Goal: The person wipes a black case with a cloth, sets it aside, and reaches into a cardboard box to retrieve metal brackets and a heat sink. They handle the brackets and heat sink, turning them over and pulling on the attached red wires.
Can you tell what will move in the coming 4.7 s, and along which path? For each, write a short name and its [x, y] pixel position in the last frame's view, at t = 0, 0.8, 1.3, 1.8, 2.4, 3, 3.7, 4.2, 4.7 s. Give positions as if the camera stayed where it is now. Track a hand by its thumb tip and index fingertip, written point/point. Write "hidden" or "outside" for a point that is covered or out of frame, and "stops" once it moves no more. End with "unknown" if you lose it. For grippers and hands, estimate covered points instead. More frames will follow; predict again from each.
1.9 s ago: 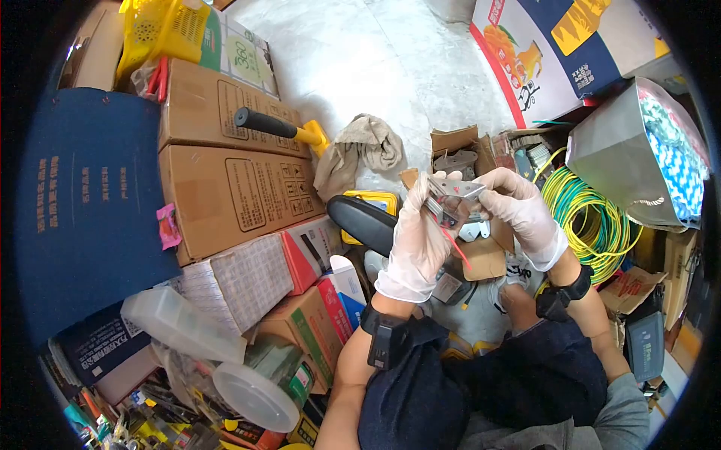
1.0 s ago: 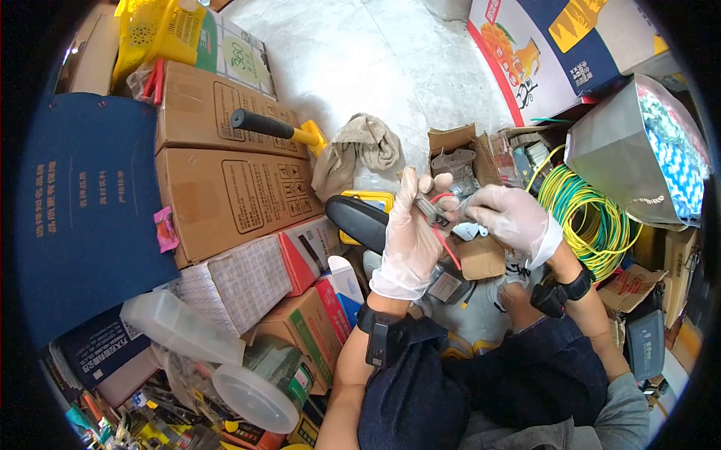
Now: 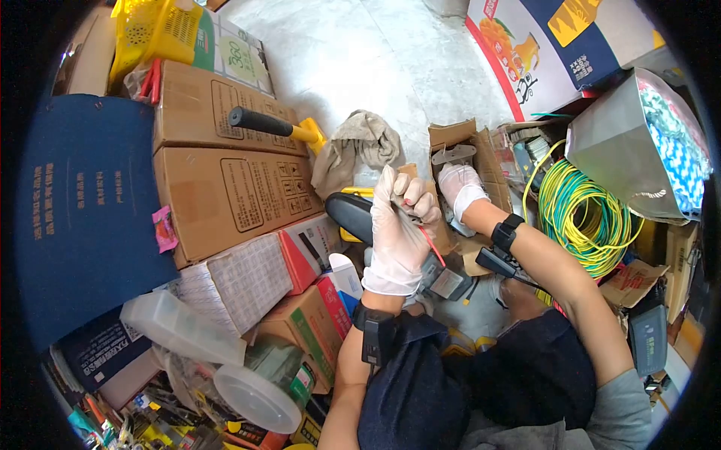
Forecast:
stack of metal brackets on a red wire: [407, 213] [411, 209] [410, 209] [415, 204] [402, 203] [403, 203] [454, 197] [442, 197] [427, 200]
metal angle bracket: hidden hidden hidden [462, 185] [423, 119] [438, 101] [475, 156] [451, 160] [427, 175]
left hand: [385, 168]/[394, 202] [390, 165]/[398, 197] [387, 168]/[397, 196] [389, 170]/[404, 185] [375, 170]/[390, 182] [378, 170]/[390, 187] [437, 169]/[450, 170] [423, 170]/[440, 168] [408, 177]/[426, 160]
right hand: [450, 180]/[450, 180] [460, 190]/[457, 186] [459, 193]/[457, 190] [467, 196]/[467, 189] [422, 119]/[423, 121] [439, 99]/[434, 104] [492, 155]/[486, 153] [472, 177]/[470, 156] [448, 190]/[444, 157]

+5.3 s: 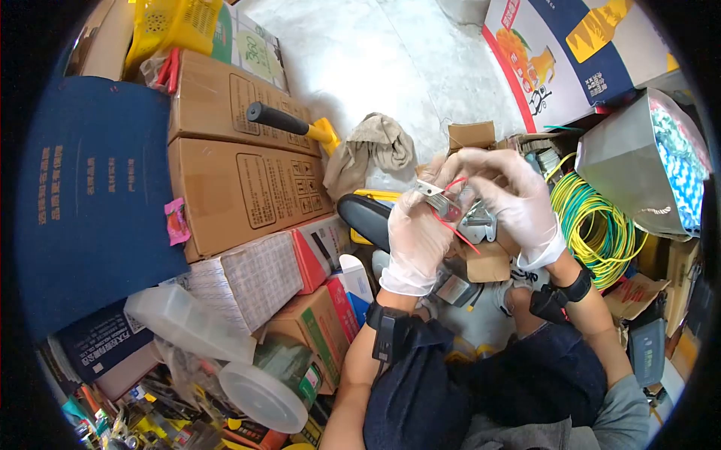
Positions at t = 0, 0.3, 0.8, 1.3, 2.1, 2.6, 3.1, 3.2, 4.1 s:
stack of metal brackets on a red wire: [444, 202] [438, 201] [426, 205] [425, 209] [423, 209] [437, 213] [453, 206] [450, 206] [444, 207]
left hand: [417, 189]/[440, 159] [400, 179]/[432, 168] [404, 178]/[417, 176] [403, 178]/[415, 183] [402, 180]/[412, 183] [427, 181]/[436, 183] [462, 190]/[468, 190] [456, 189]/[463, 189] [436, 181]/[445, 177]
right hand: [475, 184]/[471, 159] [484, 163]/[479, 139] [464, 194]/[467, 190] [461, 192]/[461, 192] [458, 195]/[460, 191] [481, 176]/[475, 167] [487, 174]/[483, 165] [485, 173]/[477, 165] [481, 190]/[474, 173]

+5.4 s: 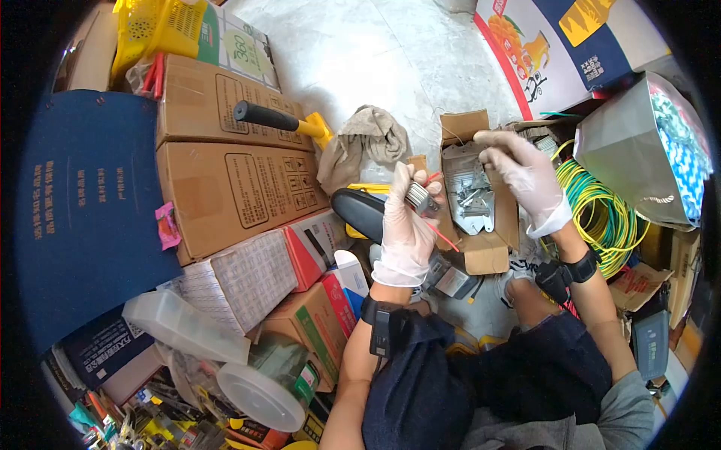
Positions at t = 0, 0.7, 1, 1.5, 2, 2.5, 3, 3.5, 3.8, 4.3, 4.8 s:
stack of metal brackets on a red wire: [421, 199] [418, 199] [418, 198] [418, 199] [440, 203] [454, 207] [440, 204] [443, 199] stops
metal angle bracket: hidden hidden hidden hidden [479, 192] [490, 162] [472, 190] [468, 168] [463, 167] stops
left hand: [393, 169]/[408, 173] [392, 170]/[405, 174] [392, 170]/[404, 174] [393, 171]/[406, 175] [423, 177]/[432, 176] [453, 189]/[460, 182] [435, 180]/[437, 174] [438, 179]/[442, 172] [436, 179]/[441, 169] stops
right hand: [493, 153]/[482, 138] [468, 207]/[465, 203] [468, 218]/[467, 213] [468, 211]/[468, 208] [483, 180]/[486, 182] [498, 159]/[491, 133] [478, 171]/[468, 172] [485, 164]/[480, 160] [481, 172]/[479, 164] [482, 176]/[478, 158] [477, 184]/[475, 142]

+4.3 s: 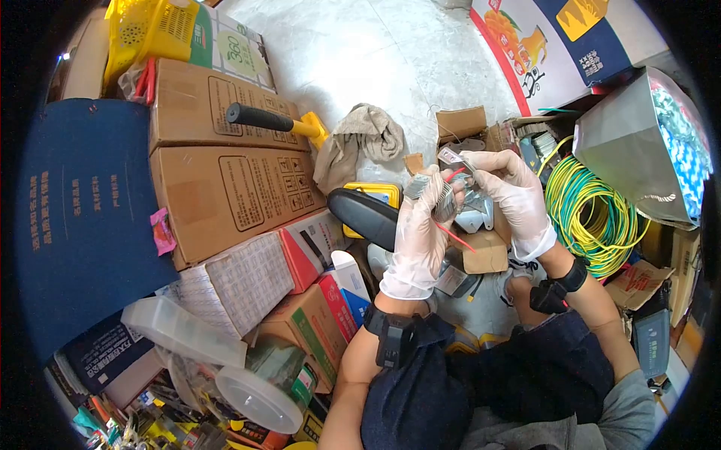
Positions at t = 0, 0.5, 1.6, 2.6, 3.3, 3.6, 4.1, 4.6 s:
stack of metal brackets on a red wire: [443, 199] [443, 203] [448, 203] [455, 194] [454, 179] [454, 184] [458, 196] [463, 196]
metal angle bracket: [455, 164] [455, 166] [441, 188] hidden hidden hidden hidden hidden
left hand: [427, 176]/[440, 172] [427, 181]/[439, 173] [415, 173]/[446, 161] [424, 172]/[453, 162] [414, 167]/[450, 148] [425, 167]/[452, 150] [426, 172]/[450, 166] [434, 175]/[460, 163]
right hand: [478, 175]/[474, 157] [473, 184]/[471, 140] [465, 197]/[456, 164] [475, 179]/[472, 141] [463, 200]/[471, 131] [467, 198]/[471, 136] [476, 183]/[475, 178] [480, 181]/[481, 179]

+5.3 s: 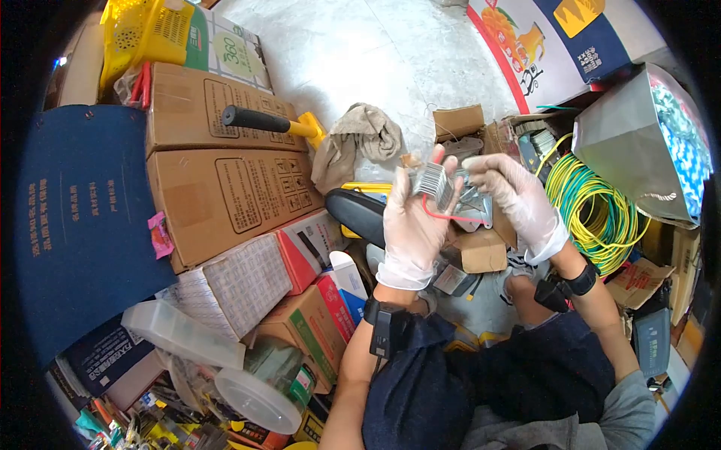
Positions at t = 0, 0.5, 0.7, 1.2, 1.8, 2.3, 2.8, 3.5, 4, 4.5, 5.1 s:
stack of metal brackets on a red wire: [435, 183] [440, 178] [438, 173] [453, 179] [460, 181] [470, 183] [470, 186] [466, 184] [460, 185] [461, 189] [468, 192]
left hand: [397, 171]/[420, 153] [413, 170]/[427, 149] [460, 184]/[437, 144] [483, 216]/[455, 145] [489, 217]/[460, 148] [480, 216]/[459, 153] [481, 212]/[461, 155] [473, 203]/[461, 161] [473, 201]/[453, 160] [480, 202]/[463, 160] [493, 215]/[462, 150]
right hand: [477, 178]/[472, 165] [470, 209]/[472, 198] [478, 204]/[481, 193] [500, 209]/[496, 190] [509, 204]/[504, 184] [509, 205]/[499, 195] [498, 212]/[501, 202] [497, 199]/[491, 185] [493, 193]/[488, 179] [491, 210]/[488, 203] [498, 205]/[495, 196]

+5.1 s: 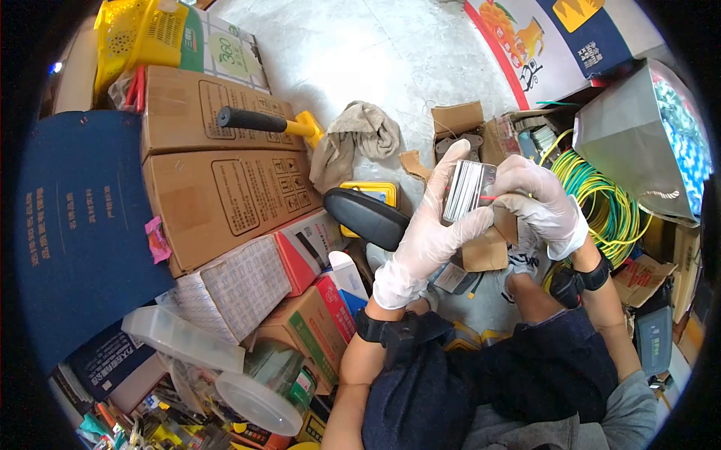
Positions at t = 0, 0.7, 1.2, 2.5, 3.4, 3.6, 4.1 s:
stack of metal brackets on a red wire: [467, 191] [467, 192] [457, 190] [464, 190] [446, 159] [436, 165] [454, 166]
left hand: [494, 215]/[462, 148] [494, 222]/[460, 151] [485, 214]/[453, 145] [468, 191]/[450, 137] [451, 175]/[419, 123] [445, 178]/[409, 131] [464, 183]/[428, 132]
right hand: [498, 203]/[495, 194] [500, 206]/[500, 193] [493, 210]/[492, 192] [494, 194]/[493, 189] [493, 165]/[492, 157] [479, 183]/[479, 173] [491, 183]/[492, 174]

